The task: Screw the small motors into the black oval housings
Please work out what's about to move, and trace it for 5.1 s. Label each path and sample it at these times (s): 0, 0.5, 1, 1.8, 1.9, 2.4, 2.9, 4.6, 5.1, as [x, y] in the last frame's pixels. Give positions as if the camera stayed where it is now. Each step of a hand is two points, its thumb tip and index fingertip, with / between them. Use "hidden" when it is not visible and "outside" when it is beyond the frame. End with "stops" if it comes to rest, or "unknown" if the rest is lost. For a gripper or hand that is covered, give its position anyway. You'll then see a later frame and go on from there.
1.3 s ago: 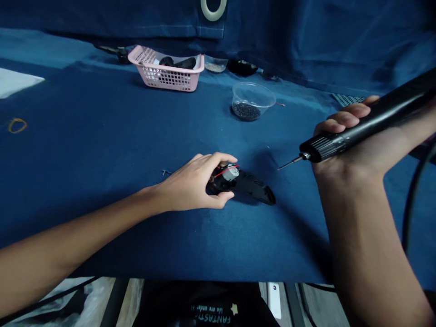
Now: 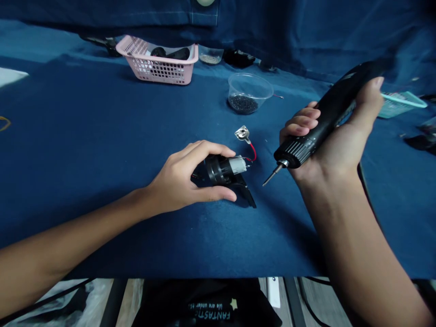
black electric screwdriver: [327, 114] [328, 114] [327, 114] [339, 112] [344, 110] [348, 110] [334, 111] [285, 137] [278, 140]
black oval housing with motor: [228, 176] [229, 175] [230, 177] [217, 137] [223, 133] [229, 131] [232, 135] [232, 144] [232, 144]
left hand: [235, 203]/[233, 157] [235, 197]/[230, 156] [236, 205]/[231, 157] [216, 147]/[219, 115] [218, 144]/[224, 111] [222, 149]/[230, 101] [224, 151]/[227, 104] unknown
right hand: [404, 74]/[323, 106] [402, 76]/[321, 107] [408, 75]/[320, 107] [414, 60]/[331, 98] [420, 58]/[334, 97] [435, 52]/[339, 95] [380, 62]/[322, 99] [270, 128]/[260, 135] [269, 130]/[258, 136]

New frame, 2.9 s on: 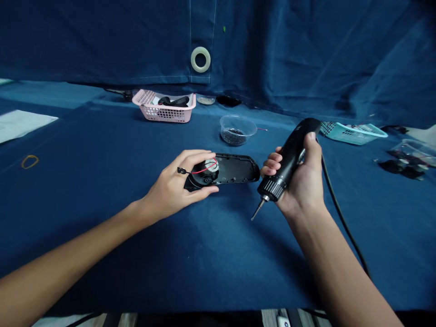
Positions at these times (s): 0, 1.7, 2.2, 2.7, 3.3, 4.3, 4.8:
black electric screwdriver: [291, 158] [265, 172] [260, 173] [263, 176] [273, 179] [282, 181] [277, 183]
black oval housing with motor: [222, 171] [224, 176] [224, 176] [224, 176] [222, 165] [229, 216] [227, 214]
right hand: [311, 131]/[282, 150] [252, 165]/[245, 169] [251, 167]/[244, 170] [255, 167]/[246, 169] [281, 156]/[265, 171] [282, 158]/[273, 166] [276, 161]/[269, 170]

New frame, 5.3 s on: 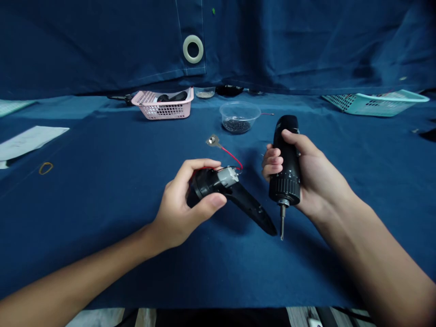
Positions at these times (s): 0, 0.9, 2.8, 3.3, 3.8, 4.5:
black electric screwdriver: [285, 160] [292, 157] [261, 156] [261, 159] [261, 159] [297, 130]
black oval housing with motor: [232, 193] [232, 177] hidden [157, 95] stops
left hand: [224, 196]/[218, 167] [201, 155]/[214, 168] unknown
right hand: [280, 134]/[273, 146] [288, 132]/[280, 142] [258, 144]/[268, 166] [262, 148]/[267, 168] [259, 157]/[263, 168] [283, 127]/[275, 131]

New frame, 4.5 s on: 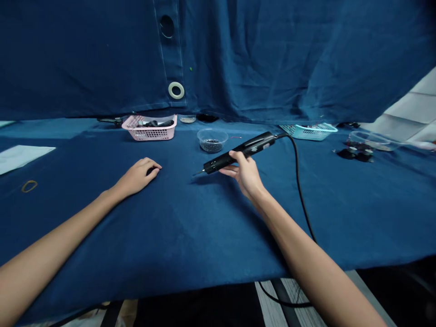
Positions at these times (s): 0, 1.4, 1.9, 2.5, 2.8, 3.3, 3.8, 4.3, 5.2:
black electric screwdriver: [240, 153] [242, 156] [250, 154] [251, 153] [244, 154] [242, 156] [237, 158] [234, 159] [233, 159]
black oval housing with motor: [146, 124] hidden [120, 136] [208, 196] [204, 196] [202, 201] [202, 201] [199, 203] [189, 194]
right hand: [231, 151]/[229, 153] [244, 145]/[242, 154] [254, 144]/[251, 151] [253, 143]/[251, 152] [247, 144]/[247, 152] [245, 145]/[245, 154] [240, 148]/[240, 155] [236, 150]/[237, 157] [236, 150]/[236, 158]

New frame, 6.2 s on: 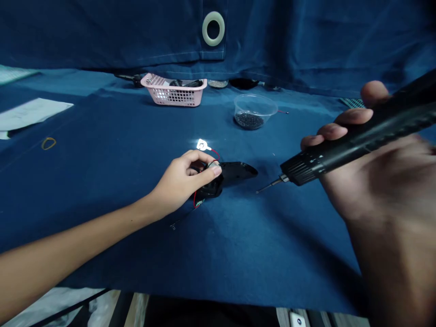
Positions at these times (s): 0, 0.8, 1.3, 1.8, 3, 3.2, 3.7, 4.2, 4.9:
black electric screwdriver: [368, 132] [364, 123] stops
black oval housing with motor: [225, 175] [230, 175] [226, 171] [226, 171] [228, 171] [229, 171] [230, 183] [225, 184] [236, 171]
left hand: [224, 168]/[216, 167] [228, 166]/[220, 165] [224, 158]/[216, 164] [224, 159]/[216, 164] [226, 161]/[218, 163] [225, 162]/[218, 162] [217, 167]/[221, 160] [210, 166]/[212, 156] [225, 177]/[213, 170]
right hand: outside/[373, 92] outside/[348, 106] outside/[344, 107] stops

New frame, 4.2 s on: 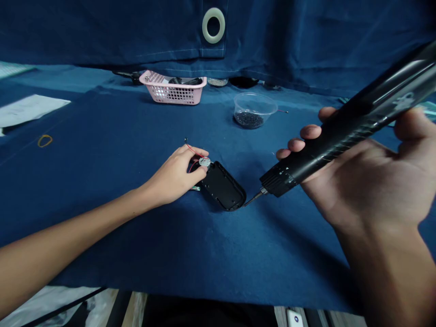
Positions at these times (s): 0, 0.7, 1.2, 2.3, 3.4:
black oval housing with motor: [219, 183] [230, 170] [231, 173] [231, 178] [231, 178]
left hand: [205, 165]/[207, 156] [219, 177]/[208, 169] [210, 177]/[216, 170] [208, 177]/[223, 167] [213, 161]/[213, 160]

